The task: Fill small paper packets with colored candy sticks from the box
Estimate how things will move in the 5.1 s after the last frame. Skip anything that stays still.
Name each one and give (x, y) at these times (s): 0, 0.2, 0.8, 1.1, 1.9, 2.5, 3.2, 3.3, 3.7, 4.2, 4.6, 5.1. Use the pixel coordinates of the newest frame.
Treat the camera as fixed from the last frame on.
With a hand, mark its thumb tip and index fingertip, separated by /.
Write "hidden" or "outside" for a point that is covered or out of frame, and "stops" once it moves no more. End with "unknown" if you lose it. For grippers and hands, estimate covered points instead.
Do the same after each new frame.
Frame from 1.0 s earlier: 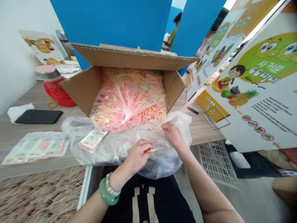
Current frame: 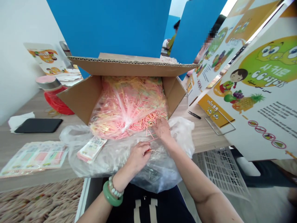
small printed paper packet: (149, 151) (150, 150) (157, 139) (156, 139) (156, 137) (153, 156) (149, 154) (149, 154) (149, 153) (147, 154) (150, 149) (145, 145)
bunch of colored candy sticks: hidden hidden hidden hidden hidden hidden hidden hidden hidden (157, 129) (151, 140) (148, 139)
left hand: (148, 151)/(152, 154) (149, 150)/(152, 154) (154, 138)/(156, 136) (155, 138)/(156, 137) (153, 136)/(155, 132) (147, 156)/(152, 151) (145, 154)/(151, 152) (145, 153)/(151, 153) (145, 154)/(151, 152) (145, 153)/(150, 153) (150, 147)/(151, 149) (147, 144)/(149, 146)
right hand: (154, 126)/(155, 124) (154, 126)/(155, 125) (155, 125)/(156, 125) (154, 124)/(155, 124) (162, 121)/(160, 117) (156, 133)/(154, 133) (153, 139)/(153, 140) (155, 135)/(155, 135) (148, 135)/(147, 135) (154, 128)/(153, 130) (145, 142)/(147, 142) (146, 141)/(146, 142)

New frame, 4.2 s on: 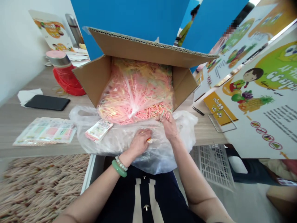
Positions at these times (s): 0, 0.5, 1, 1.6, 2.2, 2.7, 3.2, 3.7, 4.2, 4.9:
small printed paper packet: (150, 141) (152, 136) (148, 132) (145, 127) (144, 132) (146, 132) (148, 134) (147, 134) (151, 122) (156, 125)
bunch of colored candy sticks: (161, 119) (154, 128) (152, 128) (154, 128) (158, 128) (160, 124) (154, 123) (154, 125) (152, 118) hidden
left hand: (148, 140)/(152, 140) (153, 134)/(155, 136) (151, 131)/(153, 133) (148, 125)/(147, 125) (149, 130)/(147, 130) (151, 131)/(148, 133) (153, 133)/(145, 136) (154, 133)/(146, 137) (159, 123)/(153, 129) (157, 123)/(155, 125)
right hand: (159, 117)/(158, 119) (149, 129)/(151, 130) (150, 129)/(150, 130) (150, 129)/(150, 129) (160, 120)/(159, 120) (164, 115)/(163, 116) (156, 114)/(155, 116) (156, 116)/(155, 118) (153, 114)/(149, 117) (157, 126)/(159, 127)

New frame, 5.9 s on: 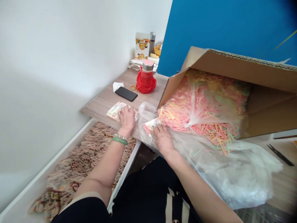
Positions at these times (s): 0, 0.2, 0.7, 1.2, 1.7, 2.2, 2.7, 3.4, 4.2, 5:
small printed paper packet: (150, 126) (151, 126) (158, 134) (199, 162) (200, 170) (200, 168) (200, 165) (217, 174) stops
left hand: (134, 111)/(133, 109) (132, 110)/(131, 106) (169, 135)/(167, 133) (199, 161)/(199, 167) (200, 169)/(200, 173) (202, 169)/(199, 173) (201, 161)/(202, 167) (223, 173)/(221, 173) stops
right hand: (156, 132)/(153, 131) (157, 131)/(154, 133) (166, 148)/(159, 140) (242, 168)/(231, 162) (198, 151)/(196, 152) (208, 149)/(203, 146) (235, 152)/(228, 149) (227, 151)/(221, 149) (216, 138)/(214, 135) (215, 139)/(217, 131)

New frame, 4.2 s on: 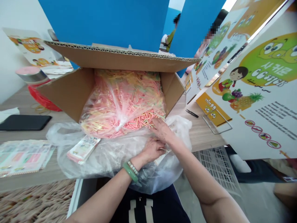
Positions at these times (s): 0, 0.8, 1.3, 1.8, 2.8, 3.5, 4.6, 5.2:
small printed paper packet: (161, 157) (160, 157) (160, 157) (161, 156) (127, 158) (138, 151) (135, 144) (143, 151)
bunch of colored candy sticks: hidden hidden hidden hidden hidden (142, 135) (145, 139) (146, 142)
left hand: (165, 151)/(163, 153) (165, 151)/(164, 153) (166, 152)/(164, 154) (166, 152)/(165, 153) (129, 155)/(131, 158) (139, 146)/(140, 150) (135, 148)/(137, 147) (144, 148)/(147, 149)
right hand: (151, 126)/(150, 124) (150, 128)/(150, 119) (153, 124)/(150, 120) (156, 119)/(151, 115) unknown

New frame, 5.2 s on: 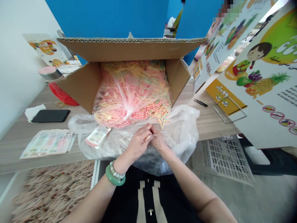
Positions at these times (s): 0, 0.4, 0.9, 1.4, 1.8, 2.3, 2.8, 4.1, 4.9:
small printed paper packet: (148, 138) (137, 132) (147, 139) (140, 132) (143, 130) (145, 132) (146, 134) (145, 125) (105, 143)
bunch of colored candy sticks: (152, 130) (148, 131) (150, 129) (153, 126) (154, 127) (159, 124) (150, 120) (145, 123) hidden
left hand: (150, 135)/(153, 136) (140, 131)/(139, 129) (145, 137)/(149, 138) (138, 133)/(143, 133) (146, 130)/(146, 128) (150, 132)/(146, 132) (150, 132)/(143, 136) (144, 122)/(146, 124) (105, 139)/(108, 139)
right hand: (146, 133)/(144, 130) (147, 131)/(146, 131) (146, 130)/(145, 127) (152, 127)/(150, 125) (152, 126)/(151, 127) (160, 116)/(162, 118) (153, 110)/(153, 113) (151, 115)/(148, 116) (125, 141)/(125, 139)

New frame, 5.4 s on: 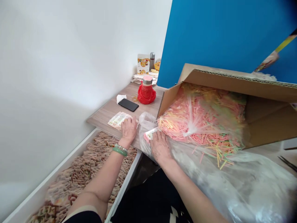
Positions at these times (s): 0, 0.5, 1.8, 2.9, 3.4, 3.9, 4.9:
small printed paper packet: (151, 133) (151, 136) (197, 174) (223, 192) (222, 187) (221, 186) (214, 175)
left hand: (136, 123)/(135, 118) (140, 126)/(140, 130) (195, 172)/(198, 175) (220, 186)/(222, 190) (220, 182)/(220, 187) (221, 182)/(221, 187) (210, 170)/(212, 177)
right hand: (152, 140)/(153, 135) (158, 137)/(155, 138) (197, 159)/(192, 156) (235, 164)/(228, 165) (229, 161)/(222, 157) (228, 163)/(221, 161) (215, 156)/(211, 154)

